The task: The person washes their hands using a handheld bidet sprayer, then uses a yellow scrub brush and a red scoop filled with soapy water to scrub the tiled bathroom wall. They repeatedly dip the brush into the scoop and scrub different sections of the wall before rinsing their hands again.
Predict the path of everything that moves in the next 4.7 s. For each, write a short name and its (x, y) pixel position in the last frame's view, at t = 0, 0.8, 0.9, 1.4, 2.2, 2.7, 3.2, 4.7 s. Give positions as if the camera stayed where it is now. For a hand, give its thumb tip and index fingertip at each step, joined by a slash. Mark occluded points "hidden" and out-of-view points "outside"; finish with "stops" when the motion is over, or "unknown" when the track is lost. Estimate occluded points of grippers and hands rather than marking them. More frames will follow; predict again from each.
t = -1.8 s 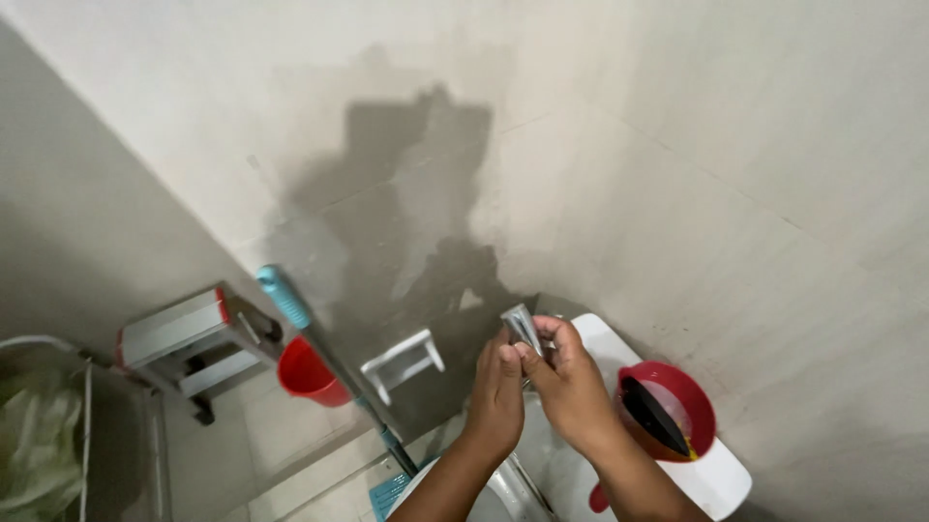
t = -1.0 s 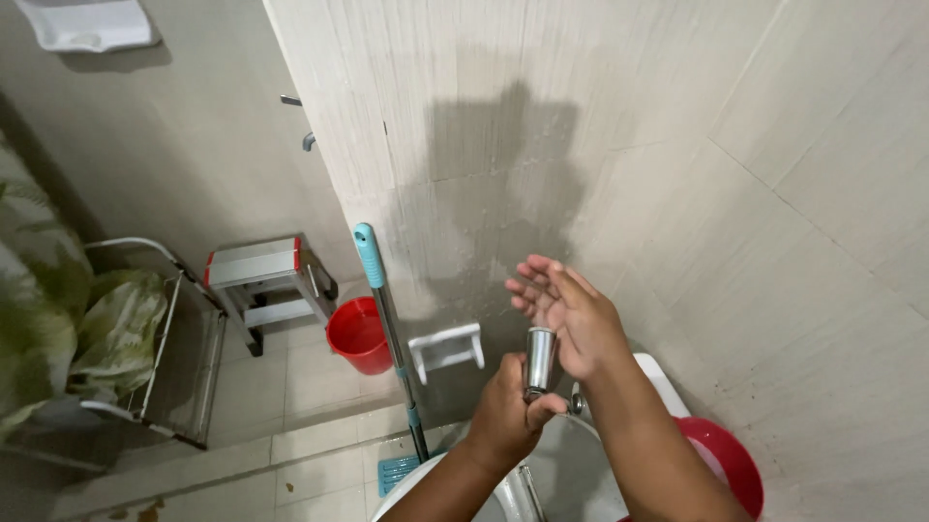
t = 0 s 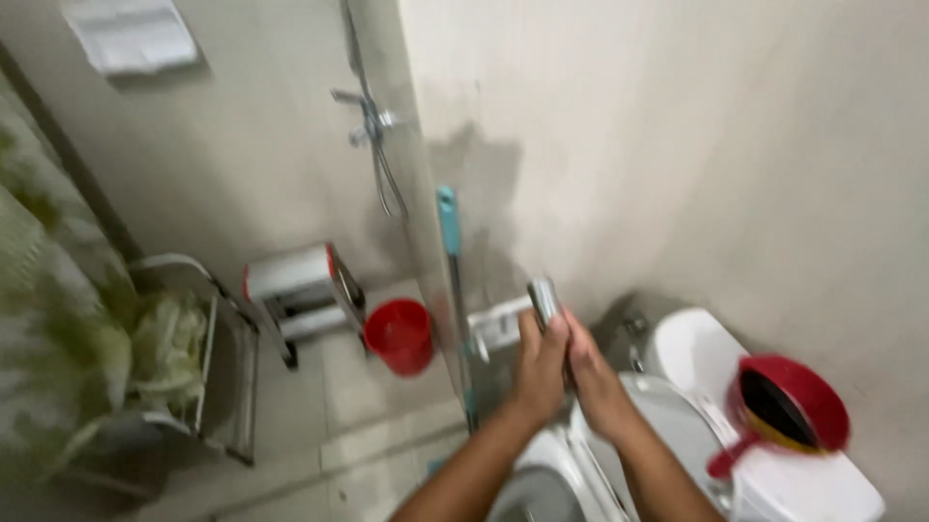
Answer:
chrome handheld bidet sprayer with hose: (550, 322) (587, 340) (590, 338) (620, 315) (663, 330) (725, 336) (671, 345) (668, 340)
left hand: (553, 323)/(558, 319) (503, 276)/(535, 269) (512, 276)/(536, 267) (576, 304)/(614, 309) (645, 338)/(633, 324) (708, 355)/(694, 326) (676, 366)/(663, 356) (677, 372)/(648, 344)
right hand: (583, 341)/(557, 303) (619, 348)/(567, 339) (614, 350)/(570, 340) (650, 324)/(600, 314) (669, 352)/(639, 332) (713, 358)/(687, 329) (680, 367)/(664, 349) (672, 364)/(651, 347)

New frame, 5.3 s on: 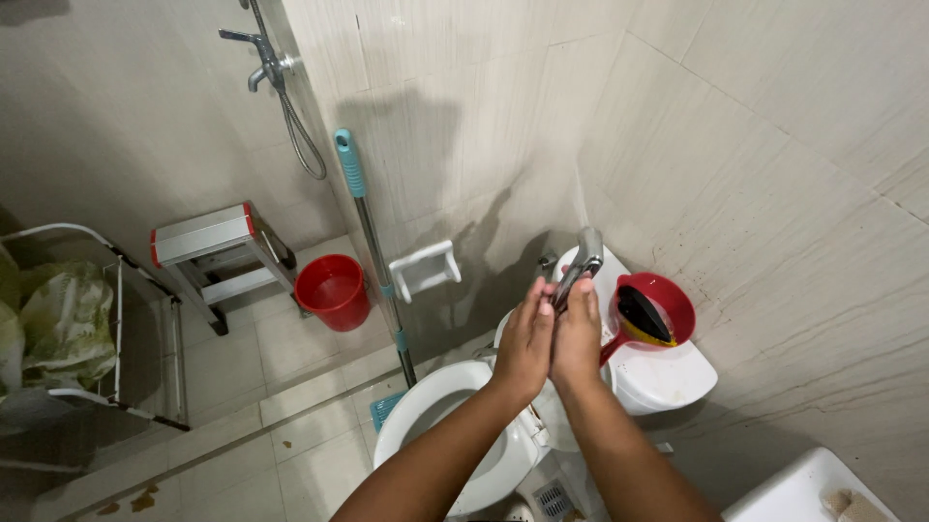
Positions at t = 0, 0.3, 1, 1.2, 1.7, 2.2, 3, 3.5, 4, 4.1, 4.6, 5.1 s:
chrome handheld bidet sprayer with hose: (581, 265) (537, 280) (494, 300) (483, 302) (514, 273) (533, 265) (610, 261) (571, 261) (525, 271) (530, 269) (492, 272) (537, 308)
left hand: (546, 308)/(542, 284) (529, 339)/(537, 343) (488, 331)/(486, 316) (483, 312)/(492, 304) (523, 310)/(488, 277) (539, 311)/(501, 267) (604, 324)/(569, 248) (589, 324)/(538, 260) (555, 334)/(491, 273) (557, 332)/(495, 269) (513, 303)/(479, 278) (527, 347)/(510, 335)
right hand: (585, 282)/(560, 276) (554, 284)/(529, 281) (505, 304)/(488, 306) (498, 318)/(480, 314) (526, 297)/(504, 287) (537, 294)/(520, 274) (572, 294)/(564, 282) (574, 291)/(554, 269) (528, 298)/(511, 268) (532, 295)/(507, 261) (505, 284)/(493, 289) (554, 305)/(530, 310)

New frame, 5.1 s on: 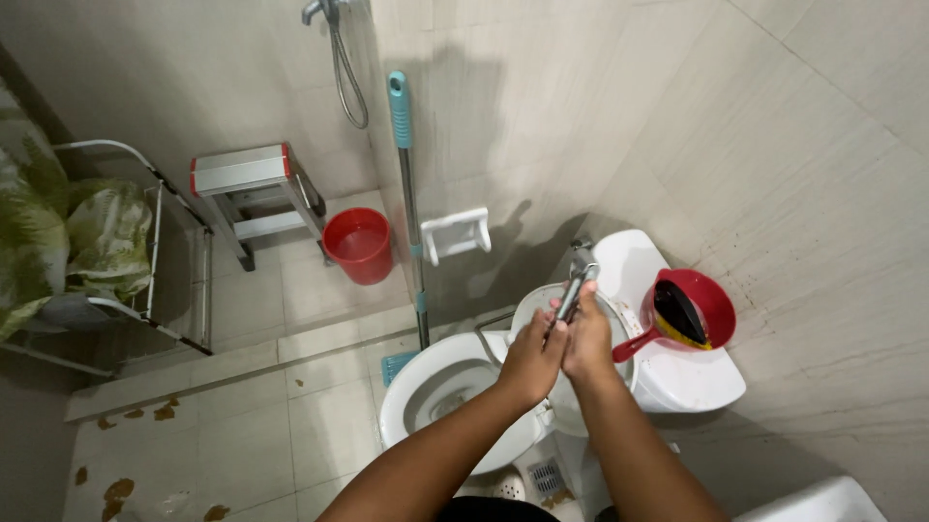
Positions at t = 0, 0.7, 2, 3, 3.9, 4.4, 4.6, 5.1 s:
chrome handheld bidet sprayer with hose: (575, 286) (599, 312) (478, 323) (515, 316) (547, 384) (534, 418) (524, 402) (548, 420)
left hand: (562, 324)/(543, 310) (567, 359)/(558, 336) (466, 333)/(477, 340) (494, 338)/(492, 320) (515, 397)/(528, 374) (504, 425)/(518, 410) (496, 417)/(508, 398) (516, 437)/(529, 415)
right hand: (593, 286)/(566, 288) (628, 309)/(594, 308) (481, 337)/(463, 341) (520, 328)/(496, 325) (542, 396)/(528, 384) (540, 423)/(523, 419) (528, 410)/(503, 405) (547, 430)/(528, 420)

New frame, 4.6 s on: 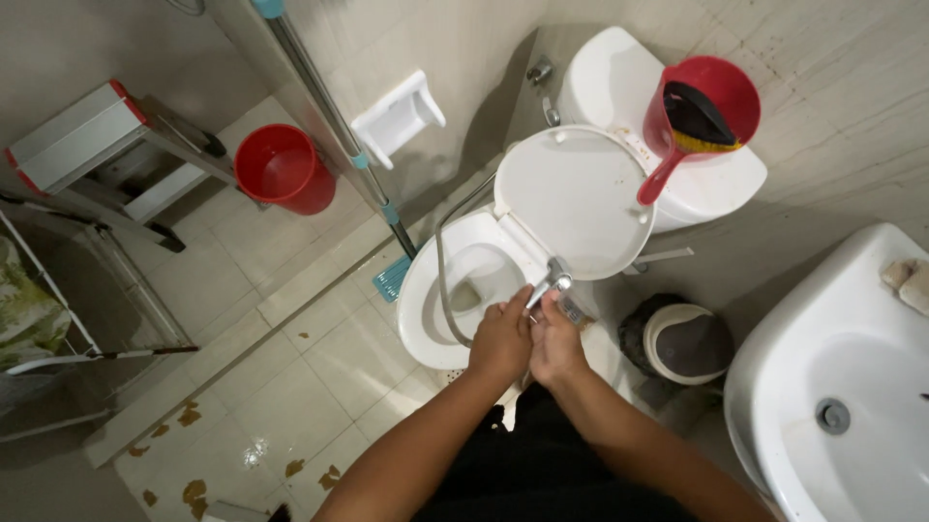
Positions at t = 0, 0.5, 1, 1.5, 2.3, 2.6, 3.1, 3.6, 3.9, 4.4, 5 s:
chrome handheld bidet sprayer with hose: (549, 287) (580, 296) (560, 275) (567, 241) (546, 326) (540, 352) (492, 365) (415, 400) (398, 419) (369, 389) (371, 395)
left hand: (527, 315)/(531, 290) (555, 327)/(560, 299) (542, 304)/(529, 285) (547, 275)/(537, 249) (482, 361)/(493, 323) (448, 368)/(455, 354) (397, 373)/(403, 365) (328, 374)/(337, 370) (324, 382)/(329, 376) (322, 377)/(332, 370) (323, 376)/(332, 369)
right hand: (556, 293)/(527, 297) (583, 306)/(559, 302) (562, 283)/(539, 281) (570, 245)/(550, 248) (576, 334)/(544, 311) (567, 359)/(535, 335) (507, 373)/(485, 353) (415, 417)/(400, 388) (386, 443)/(381, 408) (317, 419)/(339, 378) (321, 419)/(343, 386)

